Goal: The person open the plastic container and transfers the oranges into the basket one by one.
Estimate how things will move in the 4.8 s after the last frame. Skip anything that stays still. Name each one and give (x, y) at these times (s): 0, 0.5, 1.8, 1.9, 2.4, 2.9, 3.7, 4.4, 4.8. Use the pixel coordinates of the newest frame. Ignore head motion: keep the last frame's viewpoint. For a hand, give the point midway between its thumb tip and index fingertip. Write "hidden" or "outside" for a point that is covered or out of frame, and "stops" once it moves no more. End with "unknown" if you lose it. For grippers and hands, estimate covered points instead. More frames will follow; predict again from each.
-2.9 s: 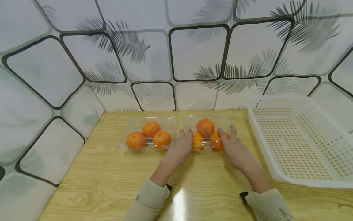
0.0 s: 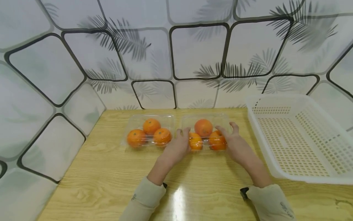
clear plastic clamshell container: (206, 133) (208, 135) (208, 144) stops
left hand: (188, 137) (186, 137) (184, 146) (184, 147) (184, 149) (185, 151) (185, 151) (186, 150) (184, 144)
right hand: (224, 136) (226, 135) (235, 117) (234, 117) (230, 121) (228, 124) stops

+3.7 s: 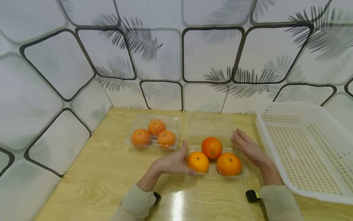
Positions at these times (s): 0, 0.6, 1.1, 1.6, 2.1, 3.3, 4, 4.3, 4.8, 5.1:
dark reddish orange: (212, 148) (212, 148) (212, 148) (212, 148) (212, 148) (212, 145) (216, 139) (219, 135) (223, 133) (224, 133)
left hand: (190, 155) (191, 153) (190, 147) (188, 143) (189, 146) stops
right hand: (235, 131) (236, 131) (235, 130) (225, 134) (211, 141) (206, 141) (213, 131) (221, 124) (225, 123) (225, 125)

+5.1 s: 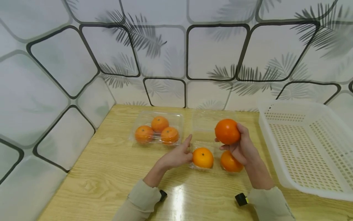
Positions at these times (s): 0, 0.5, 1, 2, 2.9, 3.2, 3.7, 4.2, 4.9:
dark reddish orange: (228, 131) (230, 130) (242, 133) (294, 111) (282, 132) (282, 139) (285, 143) stops
right hand: (229, 123) (233, 120) (247, 119) (283, 103) (269, 128) (269, 134) (275, 138) (275, 138) (278, 127)

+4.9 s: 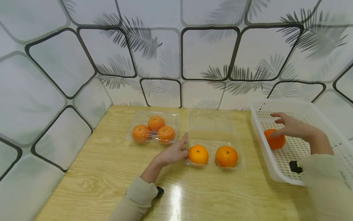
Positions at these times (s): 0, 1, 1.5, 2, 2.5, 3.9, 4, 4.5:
right hand: (268, 124) (267, 107) (260, 114) (240, 127) (222, 136) (217, 151) stops

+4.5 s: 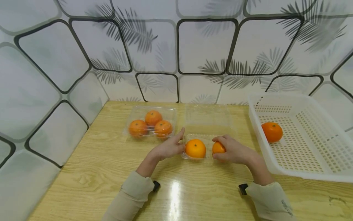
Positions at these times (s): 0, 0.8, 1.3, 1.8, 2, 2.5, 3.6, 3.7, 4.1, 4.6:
orange: (222, 150) (221, 148) (220, 147) (220, 147) (220, 147) (219, 147) (219, 144) (220, 143) (224, 139) (238, 124)
right hand: (212, 148) (211, 146) (210, 147) (211, 147) (211, 147) (210, 148) (210, 144) (210, 144) (214, 141) (228, 127)

